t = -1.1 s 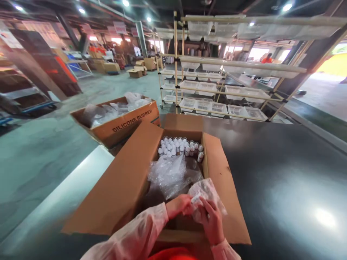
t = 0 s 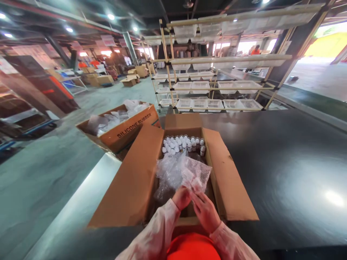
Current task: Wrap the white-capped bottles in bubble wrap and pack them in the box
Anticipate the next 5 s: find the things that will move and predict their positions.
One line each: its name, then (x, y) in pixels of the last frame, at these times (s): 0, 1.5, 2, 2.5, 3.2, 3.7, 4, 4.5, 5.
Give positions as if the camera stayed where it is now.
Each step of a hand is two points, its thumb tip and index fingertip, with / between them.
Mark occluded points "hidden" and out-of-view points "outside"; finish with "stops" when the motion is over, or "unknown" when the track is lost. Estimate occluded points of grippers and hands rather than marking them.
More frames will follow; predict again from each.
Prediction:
bubble wrap pouch: (195, 174) (192, 183) (194, 190) (180, 189) (156, 203) stops
bubble wrap pouch: hidden hidden hidden hidden hidden (196, 182) (207, 173) (211, 161) (195, 174)
white-capped bottle: (188, 185) hidden (192, 195) (182, 189) hidden hidden hidden hidden hidden
bunch of bubble wrap pouches: (171, 173) (171, 173) (171, 173) (171, 173) (171, 173) (175, 161) (183, 159) (194, 157) (189, 159)
left hand: (194, 190)/(196, 184) (190, 190)/(192, 185) (187, 205)/(192, 192) (182, 189)/(183, 180) (164, 197)/(165, 191) (171, 183)/(169, 173) (186, 178)/(179, 161) (186, 157)/(187, 155) (171, 154)/(170, 150)
right hand: (196, 201)/(186, 192) (204, 181)/(196, 178) (198, 188)/(192, 192) (191, 182)/(187, 189) (179, 191)/(179, 191) (206, 170)/(198, 178) (217, 167)/(211, 169) (213, 158)/(217, 167) (189, 183)/(191, 185)

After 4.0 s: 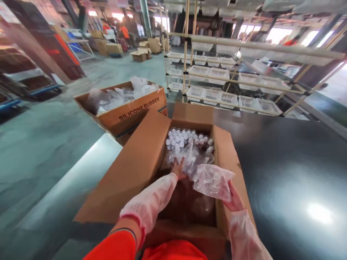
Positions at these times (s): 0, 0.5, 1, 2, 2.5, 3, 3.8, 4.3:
bubble wrap pouch: (213, 181) (221, 171) (199, 180) (194, 184) (187, 195) (187, 201) (178, 214) (187, 211)
white-capped bottle: hidden hidden (175, 148) (189, 191) (185, 194) (180, 204) (170, 224) hidden
bunch of bubble wrap pouches: (188, 159) (201, 160) (194, 160) stops
left hand: (187, 177)/(183, 158) (192, 157)/(193, 154) (175, 150)/(175, 145) (184, 201)/(180, 192) (182, 197)/(180, 195) (185, 197)/(184, 198) (186, 213)/(187, 212) (193, 207)/(193, 194)
right hand: (228, 180)/(219, 177) (226, 169)/(227, 178) (192, 189)/(192, 190) (181, 200)/(176, 198) (177, 206)/(173, 204) (169, 211)/(165, 210) (191, 193)/(190, 191) (199, 204)/(194, 193)

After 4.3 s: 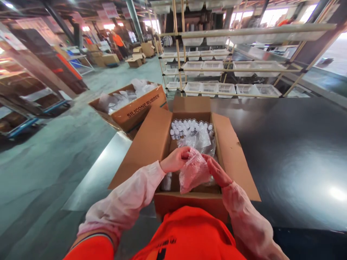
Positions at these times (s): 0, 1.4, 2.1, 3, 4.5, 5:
bubble wrap pouch: (194, 170) (183, 189) (182, 191) (182, 183) (172, 174) (174, 173)
white-capped bottle: hidden (181, 188) (179, 190) (181, 179) hidden hidden
left hand: (197, 164)/(196, 158) (192, 178)/(194, 172) unknown
right hand: (202, 164)/(198, 161) (194, 173)/(195, 172) (193, 166)/(195, 171) (195, 185)/(195, 172) unknown

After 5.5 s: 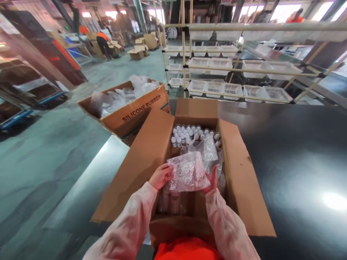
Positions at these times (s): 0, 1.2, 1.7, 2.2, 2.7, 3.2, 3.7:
bubble wrap pouch: (188, 172) (199, 185) (196, 185) (193, 184) (190, 184) (195, 186) (204, 217)
white-capped bottle: hidden hidden (177, 140) (171, 195) (183, 195) (188, 194) (196, 215)
left hand: (175, 167)/(173, 167) (184, 154)/(183, 150) (180, 143)/(182, 143) (170, 202)/(170, 193) (177, 209)/(174, 198) (182, 200)/(181, 203) (194, 218)/(195, 205)
right hand: (216, 164)/(194, 166) (202, 183)/(202, 186) unknown

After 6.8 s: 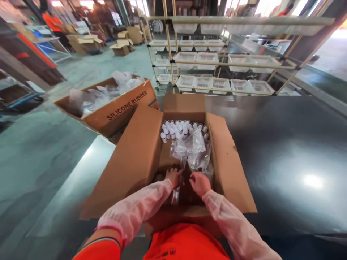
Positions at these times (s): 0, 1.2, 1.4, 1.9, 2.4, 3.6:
bubble wrap pouch: hidden (242, 144) (250, 153) (229, 170) (228, 175) (234, 182)
white-capped bottle: hidden (163, 135) (163, 135) (163, 134) (186, 168) (220, 185)
left hand: (183, 183)/(182, 172) (185, 147)/(186, 148) (171, 142)/(170, 139) (164, 137)/(163, 132) (188, 178)/(188, 174) (220, 192)/(214, 195)
right hand: (190, 181)/(190, 179) (266, 140)/(261, 143) (236, 161)/(235, 161) (223, 181)/(222, 179) (219, 186)/(216, 183) (230, 189)/(226, 181)

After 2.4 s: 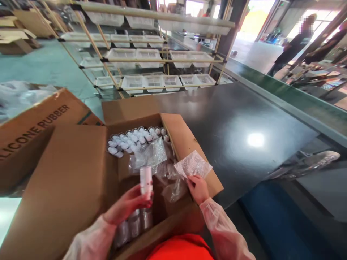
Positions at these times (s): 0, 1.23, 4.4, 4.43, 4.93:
bubble wrap pouch: (193, 167) (196, 175) (162, 210) (159, 204) (154, 197)
white-capped bottle: (146, 182) (184, 182) (163, 207) (160, 203) hidden
left hand: (149, 192)/(152, 185) (186, 189)/(183, 194) (153, 224)/(161, 201) (151, 215)/(159, 195) (153, 199)/(156, 192)
right hand: (188, 180)/(185, 179) (194, 181)/(189, 176) (163, 184)/(160, 194) (163, 184)/(160, 194) unknown

